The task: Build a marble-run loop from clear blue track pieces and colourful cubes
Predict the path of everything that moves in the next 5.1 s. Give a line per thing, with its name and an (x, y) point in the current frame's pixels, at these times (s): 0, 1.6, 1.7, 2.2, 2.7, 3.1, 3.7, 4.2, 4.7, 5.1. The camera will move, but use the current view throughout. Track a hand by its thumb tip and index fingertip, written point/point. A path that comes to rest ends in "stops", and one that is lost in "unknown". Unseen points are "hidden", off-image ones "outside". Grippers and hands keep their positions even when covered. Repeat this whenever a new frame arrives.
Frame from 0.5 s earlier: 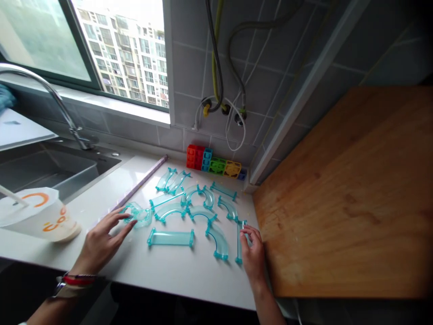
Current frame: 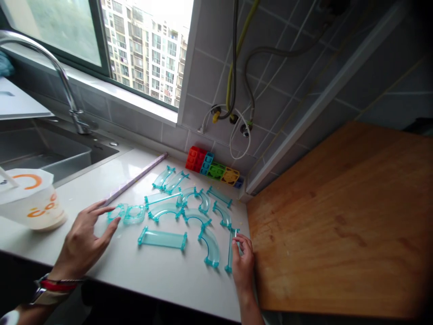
light blue cube: (209, 158) hidden (220, 158) (222, 192) (200, 202) (202, 203) (203, 202) (198, 199) (198, 202) (198, 203)
clear blue curved track: (223, 213) (223, 213) (223, 213) (223, 213) (223, 213) (223, 213) (217, 208) stops
left hand: (121, 223)/(122, 207) (204, 166)/(207, 153) (203, 165)/(207, 153) (220, 185)/(222, 177) (204, 208)/(211, 196) (203, 210)/(209, 199) (208, 210)/(208, 198) (206, 205)/(206, 195) (202, 209)/(206, 198) (200, 211)/(205, 199)

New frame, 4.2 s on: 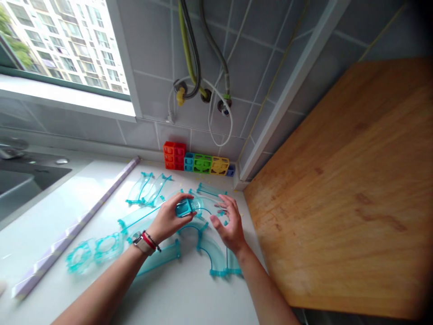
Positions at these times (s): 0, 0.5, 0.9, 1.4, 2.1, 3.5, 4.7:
light blue cube: (184, 209) (186, 211) (187, 212) (188, 213) (187, 211) (178, 206) (189, 221)
red cube: (180, 149) (180, 149) (181, 148) (183, 149) (186, 146) (217, 209) (227, 202)
clear blue curved track: (210, 206) (210, 206) (210, 206) (210, 206) (210, 206) (201, 193) (205, 195)
left hand: (195, 212)/(194, 200) (193, 217)/(194, 203) (191, 219)/(194, 205) (191, 220)/(194, 205) (191, 218)/(193, 204) (187, 205)/(185, 192) (193, 206)/(201, 203)
right hand: (213, 216)/(219, 197) (191, 157)/(194, 154) (177, 156)/(181, 147) (177, 152)/(183, 146) (181, 149)/(185, 142) (214, 212)/(218, 198) (224, 206)/(229, 193)

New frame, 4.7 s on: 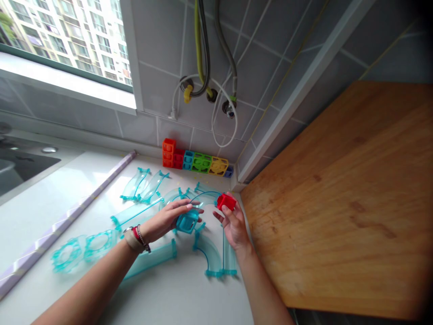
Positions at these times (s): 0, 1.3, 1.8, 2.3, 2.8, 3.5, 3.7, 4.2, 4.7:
light blue cube: (188, 220) (180, 224) (179, 215) (178, 212) (89, 240) outside outside (70, 245) (58, 240)
red cube: (227, 203) (223, 203) (212, 210) stops
clear blue curved track: (206, 195) (189, 189) (179, 187) (171, 187) (49, 187) outside outside (35, 190) (24, 186)
left hand: (194, 205)/(201, 202) (191, 202)/(193, 199) (178, 191)/(187, 194) (169, 186)/(181, 189) (62, 206)/(95, 196) outside/(34, 324) outside/(48, 282) (33, 203)/(85, 189) (20, 202)/(72, 190)
right hand: (224, 206)/(229, 194) (222, 208)/(229, 195) (212, 215)/(216, 200) (207, 190)/(205, 186) (178, 204)/(178, 200) (146, 299)/(135, 269) (152, 274)/(142, 249) (193, 200)/(199, 195) (199, 199)/(201, 197)

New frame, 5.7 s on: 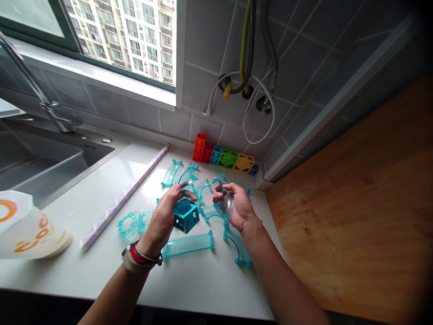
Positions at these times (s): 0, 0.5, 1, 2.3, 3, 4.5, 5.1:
light blue cube: (186, 215) (185, 207) (180, 209) (170, 202) (170, 199) (169, 192) (188, 197)
clear blue curved track: (187, 175) (180, 174) (174, 173) (158, 172) (152, 167) (148, 166) (184, 187)
clear blue curved track: (225, 196) (198, 173) (183, 173) (165, 172) (160, 168) (156, 164) (192, 186)
left hand: (181, 186)/(191, 184) (181, 187)/(185, 175) (172, 182)/(181, 175) (149, 176)/(168, 175) (158, 182)/(166, 179) (177, 204)/(176, 182) (189, 212)/(192, 191)
right hand: (225, 186)/(221, 182) (198, 172)/(198, 161) (172, 197)/(188, 166) (165, 217)/(164, 186) (169, 208)/(167, 190) (178, 206)/(177, 173) (177, 204)/(174, 185)

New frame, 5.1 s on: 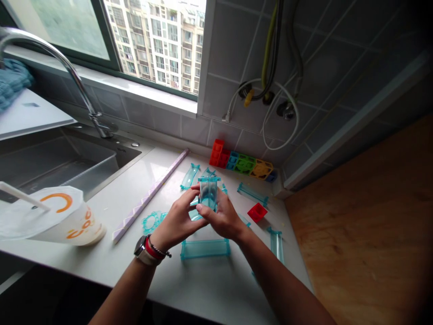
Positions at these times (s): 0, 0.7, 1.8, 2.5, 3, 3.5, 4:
light blue cube: (208, 200) (203, 209) (194, 235) (225, 238) (208, 216) (175, 231) (112, 272)
red cube: (257, 213) (257, 213) (227, 196) (227, 191) (184, 181) (144, 173) (114, 187)
clear blue curved track: (205, 190) (195, 185) (205, 200) (213, 211) (188, 210) (152, 208) (124, 228)
clear blue curved track: (212, 190) (202, 184) (207, 202) (216, 212) (190, 211) (155, 208) (128, 228)
left hand: (208, 215)/(212, 195) (204, 202)/(198, 181) (207, 200)/(212, 191) (217, 202)/(220, 189) (190, 188)/(190, 178) (143, 177)/(162, 174) (96, 196)/(152, 178)
right hand: (199, 206)/(196, 188) (193, 229)/(201, 197) (232, 204)/(233, 181) (236, 192)/(235, 175) (249, 169)/(243, 167) (217, 174)/(218, 177) (211, 190)/(208, 188)

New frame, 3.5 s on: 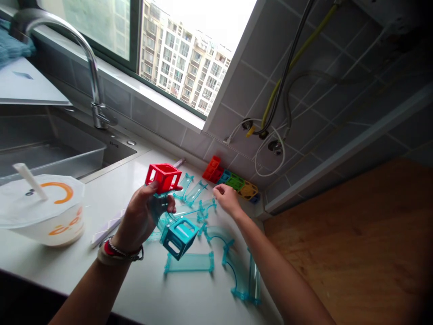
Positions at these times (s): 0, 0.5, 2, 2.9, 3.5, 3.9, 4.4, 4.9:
light blue cube: (179, 237) (119, 272) (182, 237) (178, 239) (177, 240) (175, 239) (183, 244) (184, 249)
red cube: (163, 178) (139, 187) (175, 187) (188, 202) (175, 201) (169, 198) (182, 206) (187, 211)
clear blue curved track: (160, 212) (134, 228) (166, 218) (164, 224) (163, 228) (160, 225) (170, 231) (173, 237)
clear blue curved track: (163, 212) (139, 228) (169, 219) (167, 224) (165, 228) (162, 225) (172, 231) (176, 237)
clear blue curved track: (205, 208) (203, 208) (255, 202) (211, 197) (199, 186) (200, 182) (214, 193) (220, 202)
clear blue curved track: (220, 235) (220, 235) (220, 235) (220, 235) (220, 235) (220, 235) (230, 226) (242, 221)
left hand: (159, 181)/(173, 181) (116, 192)/(167, 184) (175, 192)/(181, 184) (195, 209)/(196, 188) (181, 201)/(184, 188) (176, 196)/(178, 184) (188, 206)/(191, 192) (195, 213)/(199, 199)
right hand: (213, 188)/(213, 192) (203, 203)/(201, 200) (258, 196)/(256, 198) (209, 205)/(201, 193) (195, 177)/(192, 173) (217, 225)/(217, 210) (229, 237)/(229, 226) (237, 224)/(238, 218)

